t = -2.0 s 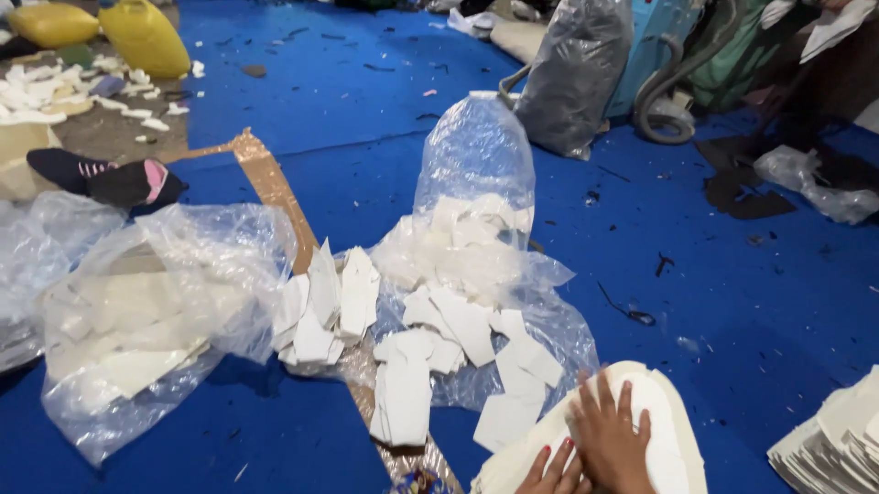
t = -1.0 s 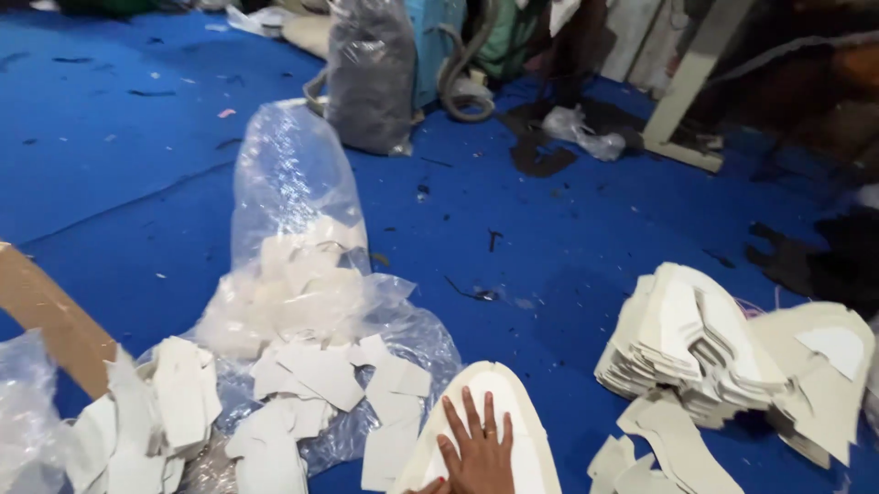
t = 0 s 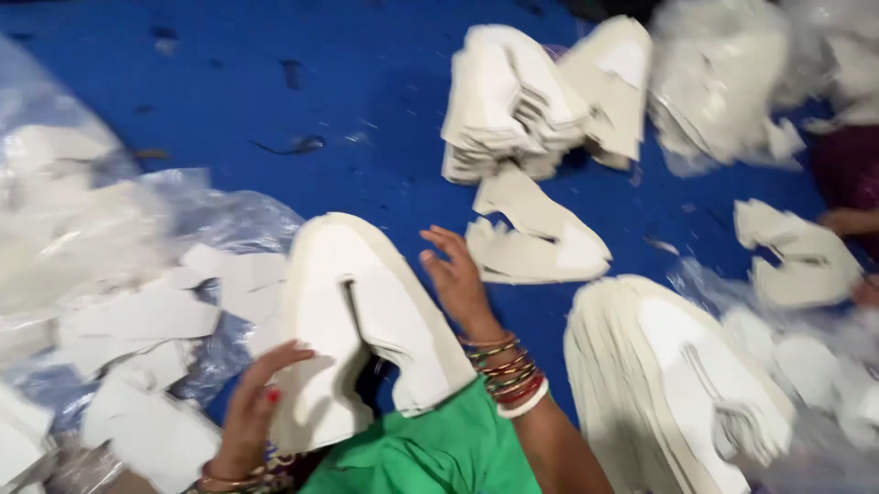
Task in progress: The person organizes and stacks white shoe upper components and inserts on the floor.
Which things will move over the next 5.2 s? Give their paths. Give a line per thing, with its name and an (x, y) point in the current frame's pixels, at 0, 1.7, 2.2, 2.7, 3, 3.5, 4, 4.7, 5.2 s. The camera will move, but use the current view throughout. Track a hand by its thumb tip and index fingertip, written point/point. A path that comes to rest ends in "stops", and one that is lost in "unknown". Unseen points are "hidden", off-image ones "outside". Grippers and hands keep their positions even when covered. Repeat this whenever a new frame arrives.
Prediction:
cream shoe upper with white toe patch: hidden (514, 281) (514, 281) (516, 287) (515, 305) (296, 319) (306, 337) (313, 318) (313, 318)
left hand: (279, 389)/(302, 357) (386, 377)/(398, 364) (317, 415)/(337, 399) (292, 433)/(311, 408) (251, 416)/(250, 373) (250, 393)/(241, 358) (270, 393)/(227, 347) (169, 445)/(71, 443) (71, 416)/(14, 419)

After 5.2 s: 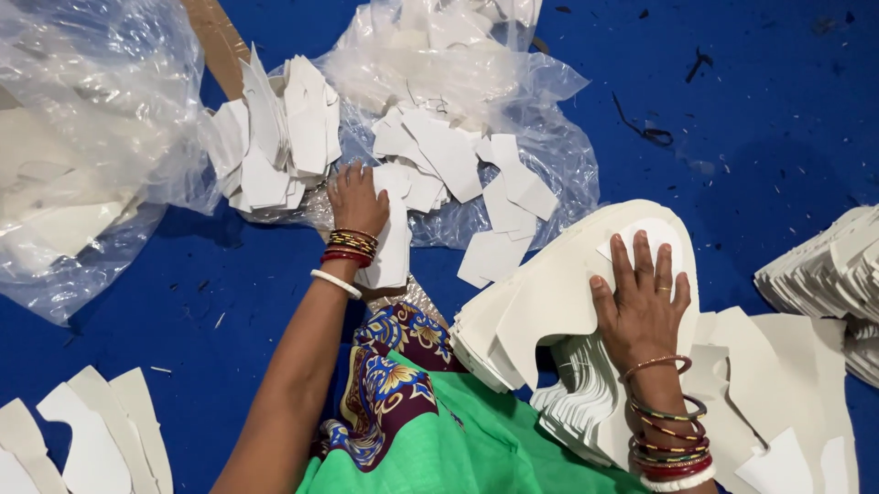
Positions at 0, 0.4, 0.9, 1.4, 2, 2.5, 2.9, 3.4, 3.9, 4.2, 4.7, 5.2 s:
white curved side insert: (389, 233) (389, 233) (389, 233) (384, 237) (394, 237) (760, 308) (646, 343) (652, 339) (647, 336) (647, 335) (645, 334) (642, 340)
left hand: (385, 193)/(366, 166) (380, 193)/(375, 179) (373, 184)/(368, 168) (391, 212)/(389, 209) (339, 184)/(349, 156) (655, 414)/(746, 428) (613, 278)/(648, 259) (605, 283)/(647, 267) (604, 284)/(644, 269) (606, 284)/(649, 272) (620, 336)/(644, 273) (612, 332)/(639, 268)
right hand: (596, 281)/(617, 239) (597, 281)/(618, 239) (599, 284)/(620, 242) (594, 290)/(617, 248) (690, 281)/(650, 261) (800, 341)/(767, 298) (662, 361)/(668, 351) (662, 355)/(672, 350) (660, 353)/(668, 348) (658, 352)/(667, 348) (648, 348)/(665, 345) (629, 428)/(629, 403)

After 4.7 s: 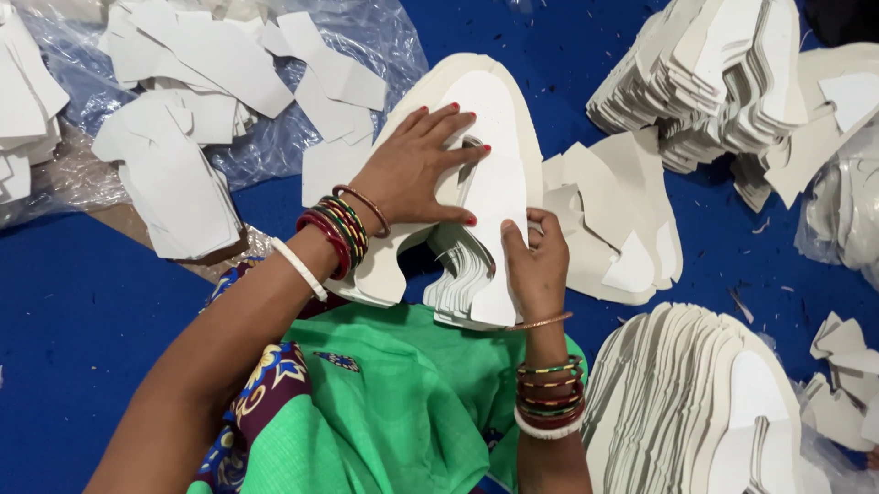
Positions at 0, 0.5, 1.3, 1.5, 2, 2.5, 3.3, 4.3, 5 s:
white curved side insert: (236, 66) (236, 66) (236, 66) (236, 66) (236, 66) (236, 66) (234, 41) (415, 127) (392, 176)
left hand: (476, 222)/(485, 148) (469, 219)/(480, 144) (466, 221)/(479, 147) (467, 221)/(479, 144) (463, 160)/(474, 93) (304, 60)/(292, 29) (208, 27)/outside (391, 199)/(402, 190) (384, 155)/(402, 108)
right hand: (504, 224)/(519, 215) (502, 304)/(498, 281) (480, 299)/(506, 290) (485, 259)/(537, 232) (479, 209)/(515, 156) (465, 228)/(498, 177) (474, 228)/(505, 184) (515, 204)/(463, 190) (488, 129)/(476, 91)

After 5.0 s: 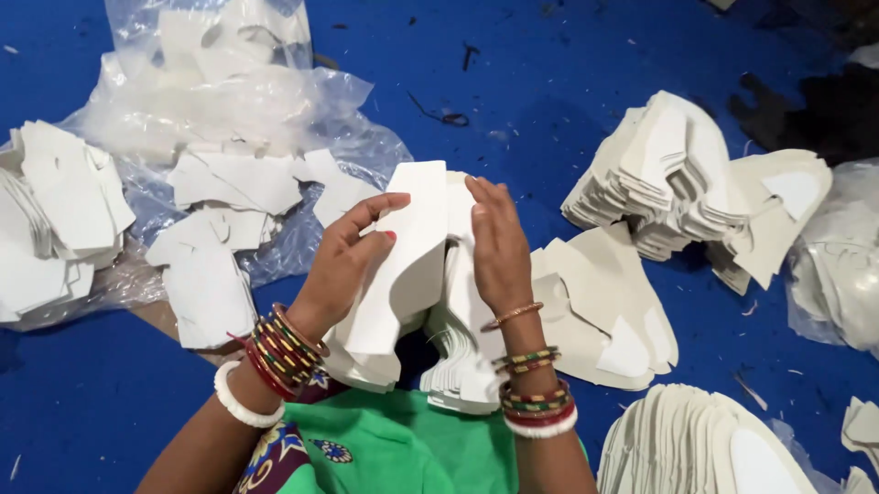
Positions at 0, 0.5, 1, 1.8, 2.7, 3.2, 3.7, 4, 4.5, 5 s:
white curved side insert: (401, 254) (405, 277) (413, 277) (414, 278) (408, 279) (410, 281) (415, 277) (415, 281) (416, 282) (452, 311)
left hand: (394, 238)/(406, 203) (406, 269)/(410, 237) (412, 266)/(414, 234) (415, 268)/(416, 235) (377, 345)/(381, 326) (387, 352)/(385, 336) (372, 338)/(383, 331) (380, 344)/(385, 337) (396, 343)/(385, 324) (452, 338)/(432, 256)
right hand: (475, 212)/(464, 185) (459, 222)/(464, 187) (456, 224)/(463, 187) (456, 226)/(465, 187) (424, 255)/(433, 208) (422, 254)/(431, 206) (425, 250)/(432, 204) (423, 252)/(431, 205) (421, 252)/(426, 205) (438, 251)/(440, 209)

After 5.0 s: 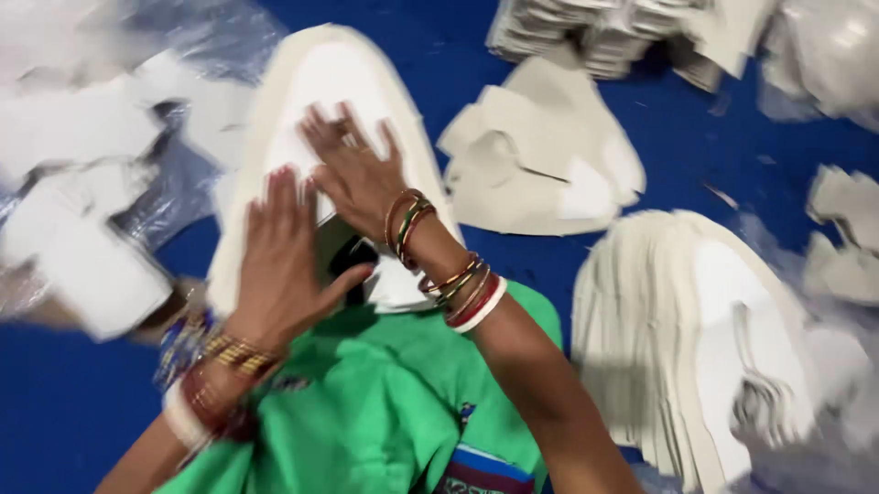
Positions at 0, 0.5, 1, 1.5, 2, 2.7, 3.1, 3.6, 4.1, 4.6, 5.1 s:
cream shoe upper with white toe patch: (538, 154) (538, 154) (588, 243) (304, 179) (303, 204) (316, 180) stops
white curved side insert: (89, 261) (89, 261) (89, 261) (89, 261) (89, 261) (89, 261) (70, 275) outside (416, 116) (395, 187) (393, 184)
left hand: (363, 268)/(307, 183) (349, 231)/(323, 163) (308, 198)/(281, 125) (246, 219)/(216, 149) (273, 208)/(239, 166) (86, 205)/(32, 191) (48, 236)/(36, 233) outside (306, 181)/(316, 145) (337, 138)/(354, 114) (338, 140)/(362, 122)
right hand: (326, 175)/(313, 123) (545, 233)/(581, 253) (588, 224)/(607, 222) (414, 132)/(444, 60) (347, 131)/(353, 72) (319, 133)/(314, 84) (336, 101)/(331, 60) (206, 171)/(191, 240) (427, 151)/(430, 139) (416, 191)/(419, 179) (417, 193)/(418, 182)

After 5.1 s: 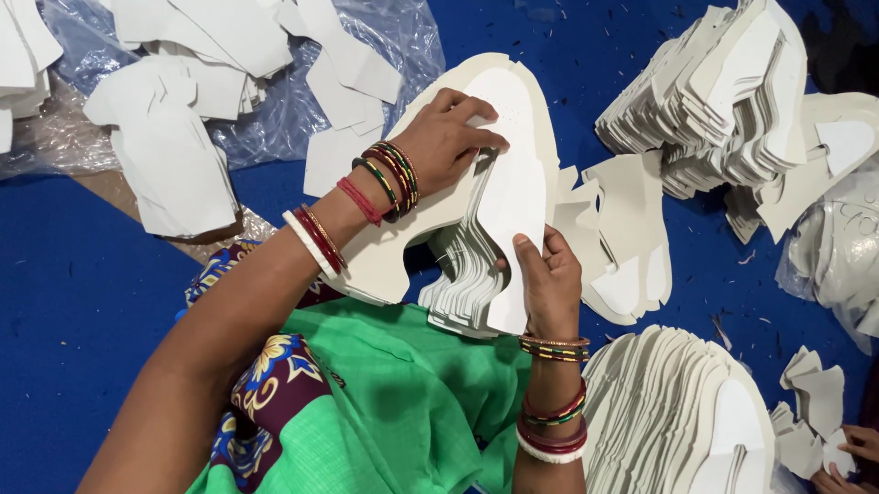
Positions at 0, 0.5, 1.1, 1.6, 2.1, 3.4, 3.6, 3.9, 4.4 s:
white curved side insert: (512, 220) (511, 225) (517, 221) (507, 241) (507, 236) (505, 209) stops
white curved side insert: (172, 158) (172, 158) (172, 158) (172, 158) (172, 158) (172, 158) (172, 158) (172, 158) (149, 125)
left hand: (472, 151)/(502, 148) (475, 163)/(501, 154) (486, 225)/(504, 146) (472, 212)/(491, 140) (475, 207)/(493, 135) (184, 42)/outside (120, 50)/(63, 2) (115, 33)/(91, 10) (114, 42)/(97, 31)
right hand: (520, 235)/(520, 224) (519, 239)/(520, 228) (510, 233)/(514, 225) (505, 302)/(517, 260) (497, 302)/(500, 284) (466, 229)/(515, 179) stops

